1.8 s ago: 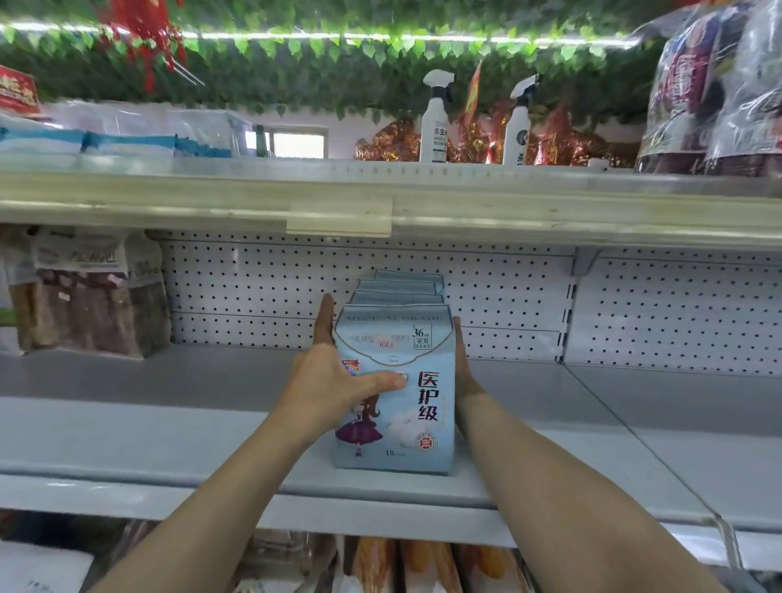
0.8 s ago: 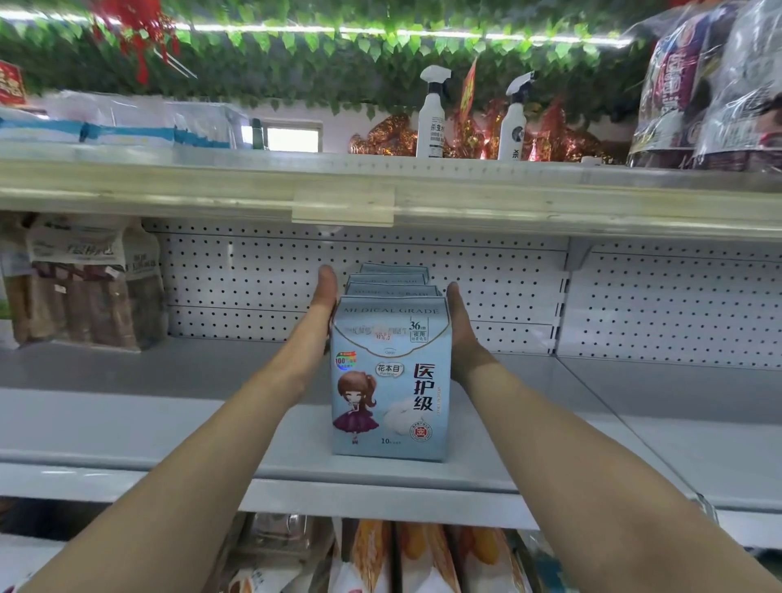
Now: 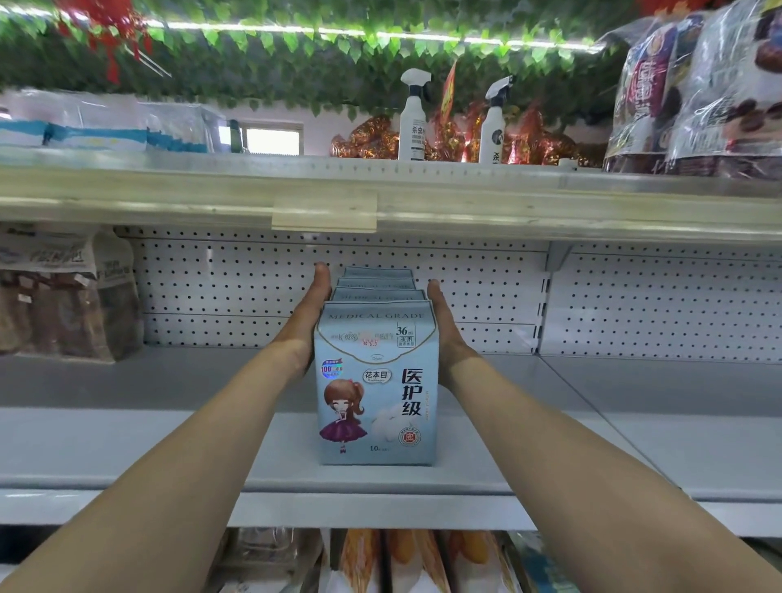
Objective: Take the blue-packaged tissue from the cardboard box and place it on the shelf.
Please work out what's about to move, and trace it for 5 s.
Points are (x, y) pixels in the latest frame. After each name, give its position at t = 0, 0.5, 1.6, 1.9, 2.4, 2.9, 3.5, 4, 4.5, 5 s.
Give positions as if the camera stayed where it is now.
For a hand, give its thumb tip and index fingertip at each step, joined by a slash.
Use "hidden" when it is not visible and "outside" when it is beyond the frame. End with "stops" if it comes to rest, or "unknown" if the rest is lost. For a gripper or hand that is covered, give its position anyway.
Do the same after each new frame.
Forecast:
left hand: (324, 267)/(352, 289) (328, 261)/(352, 290) outside outside outside outside outside outside outside outside
right hand: (433, 284)/(387, 307) (430, 273)/(414, 300) outside outside outside outside outside outside outside outside

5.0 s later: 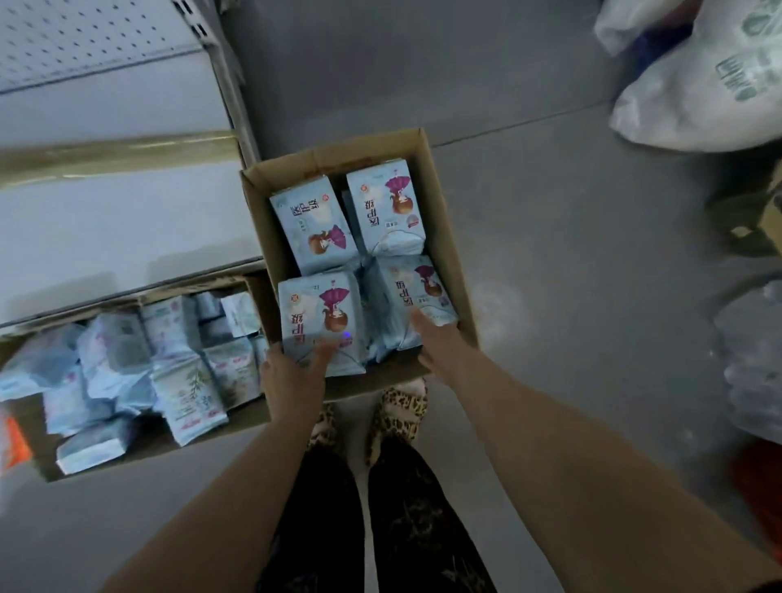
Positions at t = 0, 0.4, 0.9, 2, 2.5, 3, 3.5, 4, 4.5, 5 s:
small light blue tissue pack with cartoon girl: (321, 320) (322, 320) (325, 316) (72, 398) hidden hidden hidden hidden hidden hidden
light blue tissue pack with cartoon girl: (415, 295) (414, 295) (412, 301) (371, 303) hidden hidden hidden hidden hidden hidden
left hand: (334, 336)/(292, 347) (343, 324)/(299, 345) (343, 331)/(325, 339) outside/(52, 432) unknown
right hand: (408, 308)/(420, 323) (402, 300)/(409, 324) (388, 307)/(400, 323) (332, 416)/(359, 373) unknown

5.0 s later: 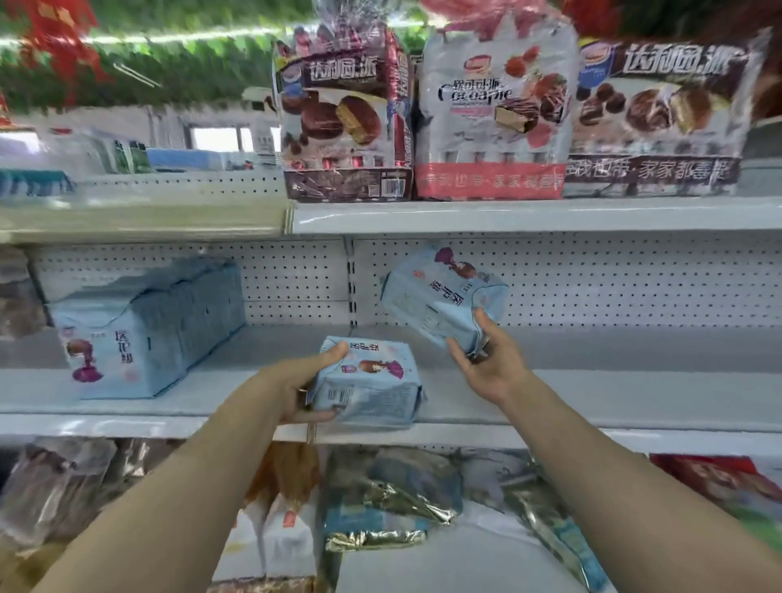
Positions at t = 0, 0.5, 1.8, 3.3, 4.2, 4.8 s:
small light blue tissue pack with cartoon girl: (365, 380) (405, 386) (412, 376) stops
light blue tissue pack with cartoon girl: (442, 295) (445, 307) (253, 327) (269, 301) stops
left hand: (358, 349)/(347, 380) (387, 346)/(378, 382) (218, 319)/(227, 320) (269, 307)/(251, 299) (269, 310)/(241, 303) (348, 335)/(321, 323)
right hand: (470, 308)/(463, 323) (488, 326)/(476, 332) (263, 303)/(282, 303) (277, 309)/(283, 295) (275, 302)/(303, 284) (357, 321)/(389, 303)

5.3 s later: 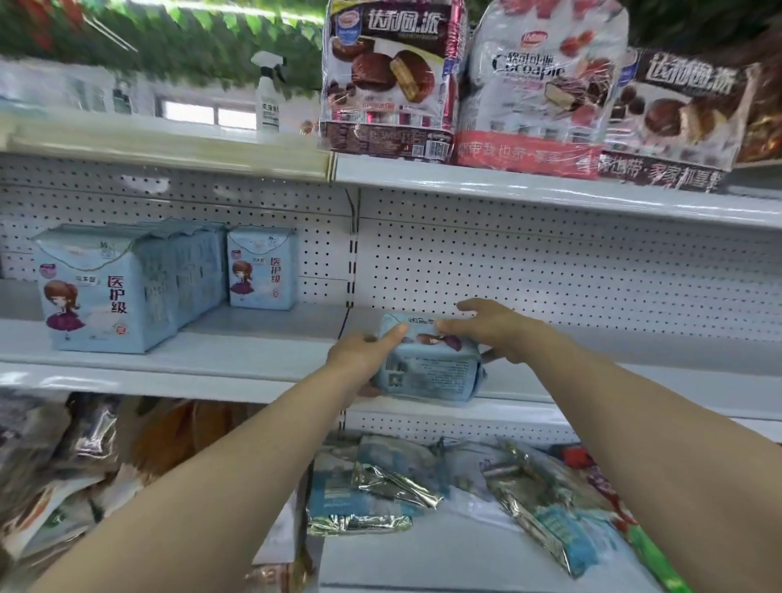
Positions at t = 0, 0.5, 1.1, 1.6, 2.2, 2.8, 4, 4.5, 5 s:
small light blue tissue pack with cartoon girl: (428, 358) (371, 334) (336, 283) (327, 280) (322, 275) (317, 272) (317, 274) hidden hidden
left hand: (403, 321)/(391, 346) (340, 302)/(340, 286) (323, 282)/(324, 273) (319, 277)/(321, 275) (325, 283)/(320, 279) (334, 288)/(313, 278) (585, 390)/(554, 319) outside outside
right hand: (435, 324)/(456, 312) (392, 331)/(396, 343) (342, 302)/(349, 297) (338, 298)/(344, 284) (334, 297)/(346, 283) (347, 300)/(365, 273) (704, 438)/(753, 377) outside outside

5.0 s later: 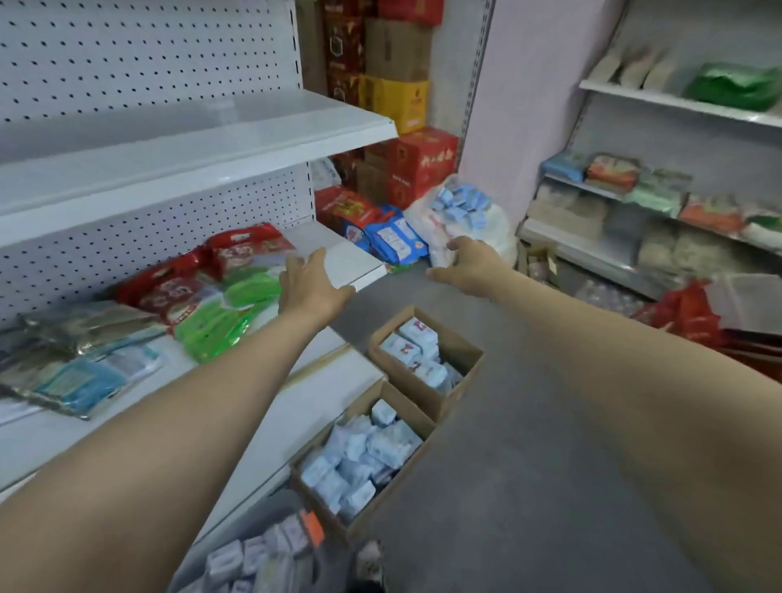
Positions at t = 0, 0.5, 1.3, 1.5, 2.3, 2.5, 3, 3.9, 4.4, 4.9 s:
light blue tissue pack with sideways print: (430, 373) (430, 373) (430, 373) (430, 373) (423, 370) (422, 372) (418, 373) (422, 369) (418, 337) (425, 319)
light blue tissue pack with sideways print: (451, 377) (451, 377) (451, 377) (451, 377) (440, 375) (440, 375) (439, 376) (445, 369) (448, 334) (459, 297)
left hand: (352, 287)/(320, 249) (432, 249)/(411, 234) (447, 299)/(435, 309) (444, 325)/(435, 341) (432, 368)/(434, 379) (432, 371)/(433, 380) (426, 370)/(426, 383) (426, 365)/(428, 378) (425, 334)/(425, 347) (435, 318)/(433, 331)
right hand: (426, 272)/(450, 253) (465, 245)/(484, 239) (474, 286)/(479, 290) (463, 307)/(471, 313) (441, 366)/(446, 369) (440, 364)/(445, 370) (436, 364)/(445, 374) (439, 358)/(445, 364) (451, 326)/(455, 335) (471, 293)/(466, 304)

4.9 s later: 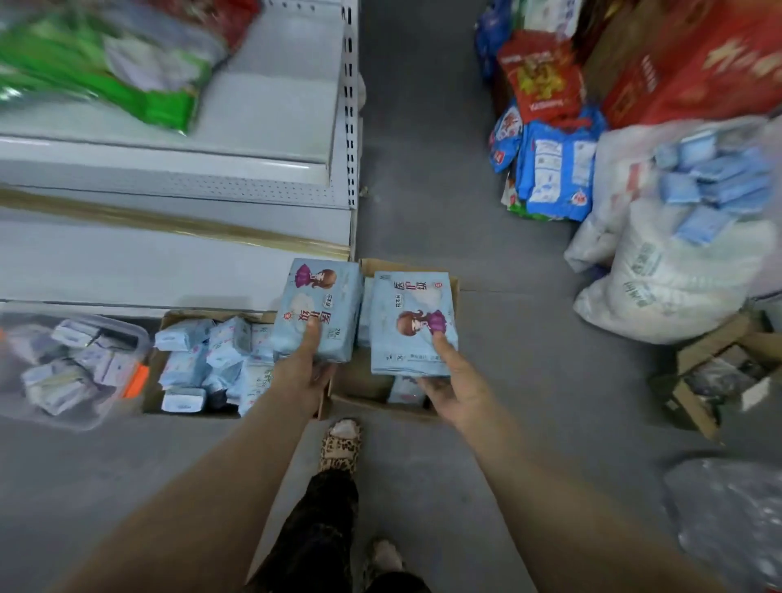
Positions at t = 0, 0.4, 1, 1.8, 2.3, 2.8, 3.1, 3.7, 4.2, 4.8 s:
light blue tissue pack with sideways print: (318, 308) (36, 256) hidden hidden hidden hidden hidden hidden hidden hidden
light blue tissue pack with sideways print: (412, 323) (280, 266) hidden hidden hidden hidden hidden hidden hidden hidden
left hand: (320, 321)/(318, 334) (10, 296)/(68, 309) unknown
right hand: (425, 337)/(425, 342) (311, 303)/(321, 300) unknown

